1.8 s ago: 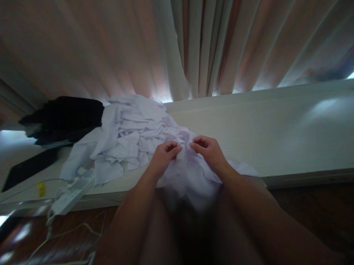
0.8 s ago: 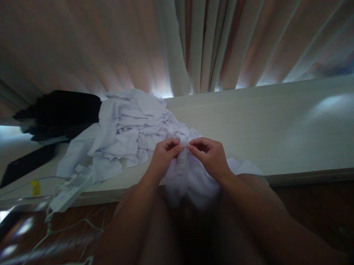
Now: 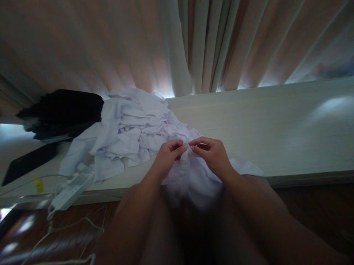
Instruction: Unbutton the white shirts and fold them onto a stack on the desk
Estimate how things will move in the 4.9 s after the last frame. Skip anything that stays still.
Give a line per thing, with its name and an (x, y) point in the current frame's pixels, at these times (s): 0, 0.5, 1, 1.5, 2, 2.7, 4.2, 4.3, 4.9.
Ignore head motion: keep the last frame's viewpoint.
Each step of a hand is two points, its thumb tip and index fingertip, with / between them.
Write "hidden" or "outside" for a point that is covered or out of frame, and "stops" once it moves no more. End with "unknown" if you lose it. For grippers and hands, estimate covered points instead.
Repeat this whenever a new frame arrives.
left hand: (189, 146)/(184, 152) (188, 147)/(186, 156) (187, 147)/(192, 154) (189, 150)/(187, 160) (190, 154)/(187, 160) (190, 153)/(189, 159) (189, 148)/(187, 153) (189, 147)/(186, 152) (186, 144)/(186, 150)
right hand: (191, 147)/(189, 144) (190, 147)/(189, 146) (188, 149)/(187, 149) (191, 148)/(191, 143) (190, 150)/(191, 146) (191, 150)/(190, 147) (193, 155)/(195, 156) stops

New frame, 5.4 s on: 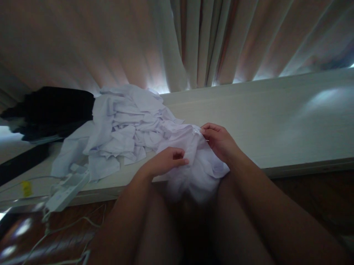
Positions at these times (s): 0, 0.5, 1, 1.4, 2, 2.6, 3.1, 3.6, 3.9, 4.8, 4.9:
white button-up shirt: (195, 164) (191, 165) (190, 162) (189, 163) (188, 165) stops
left hand: (190, 160)/(186, 164) (178, 139)/(180, 141) (179, 135)/(179, 138) (184, 140)/(179, 142) (182, 142)/(178, 139) (181, 142)/(174, 139) (180, 142)/(170, 141) (180, 142)/(169, 142) (180, 143)/(169, 143) (183, 146)/(179, 146) (183, 144)/(182, 144)
right hand: (201, 133)/(203, 134) (200, 148)/(204, 151) (194, 141)/(197, 144) (187, 145)/(188, 143) (188, 146)/(186, 140) (187, 148)/(184, 141) (186, 147)/(183, 145) (186, 145)/(181, 142) (187, 141)/(182, 141) (185, 146)/(184, 143) (186, 146)/(185, 143)

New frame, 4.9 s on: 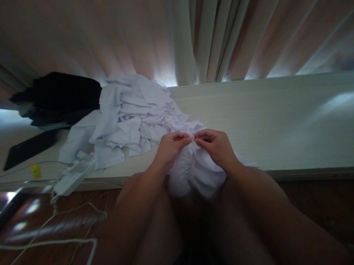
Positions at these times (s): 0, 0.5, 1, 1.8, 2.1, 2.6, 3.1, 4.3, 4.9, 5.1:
right hand: (194, 141)/(193, 138) (194, 140)/(193, 137) (194, 140)/(195, 135) (198, 138)/(198, 136) (196, 138)/(197, 136) (197, 139)/(200, 136) (199, 138)/(200, 136) (198, 141)/(200, 138) (196, 141)/(199, 146) (198, 141)/(201, 146)

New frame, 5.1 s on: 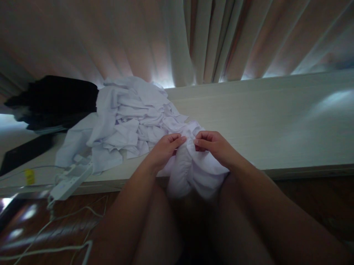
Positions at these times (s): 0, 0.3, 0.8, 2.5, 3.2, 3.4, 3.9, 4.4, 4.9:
left hand: (189, 138)/(185, 146) (189, 137)/(184, 145) (184, 133)/(182, 140) (184, 177)/(176, 171) (187, 132)/(189, 137) (190, 138)/(188, 138) (189, 135)/(186, 132) (185, 132)/(186, 134) (188, 135)/(187, 133)
right hand: (195, 142)/(198, 147) (195, 142)/(200, 147) (195, 140)/(198, 146) (208, 129)/(209, 133) (196, 137)/(196, 139) (196, 138)/(196, 141) (201, 135)/(197, 130) (194, 140)/(190, 134) (195, 139)/(191, 134)

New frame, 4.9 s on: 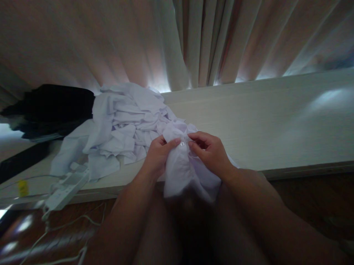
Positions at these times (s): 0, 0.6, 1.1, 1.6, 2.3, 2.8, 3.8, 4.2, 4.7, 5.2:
left hand: (182, 139)/(181, 137) (182, 137)/(178, 130) (185, 143)/(178, 132) (188, 144)/(181, 132) (188, 143)/(180, 134) (186, 142)/(179, 133) (187, 145)/(182, 135) (185, 141)/(180, 136) (184, 141)/(184, 151) (187, 144)/(183, 155)

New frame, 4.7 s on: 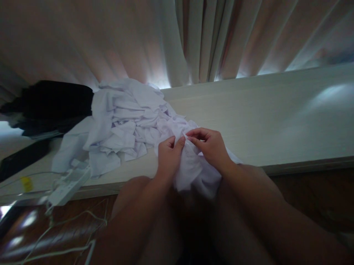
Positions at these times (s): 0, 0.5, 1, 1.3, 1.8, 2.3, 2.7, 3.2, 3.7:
left hand: (185, 137)/(185, 147) (187, 140)/(184, 151) (190, 141)/(187, 151) (188, 145)/(181, 153) (189, 144)/(183, 153) (186, 141)/(188, 148) (189, 143)/(190, 147) (193, 147)/(191, 151) (185, 137)/(186, 135)
right hand: (188, 138)/(186, 135) (186, 142)/(183, 138) (191, 138)/(192, 135) (191, 142)/(191, 138) (194, 141)/(190, 141) (193, 140)/(189, 140) (194, 142)/(192, 141) (196, 144)/(195, 141) (191, 145)/(196, 149)

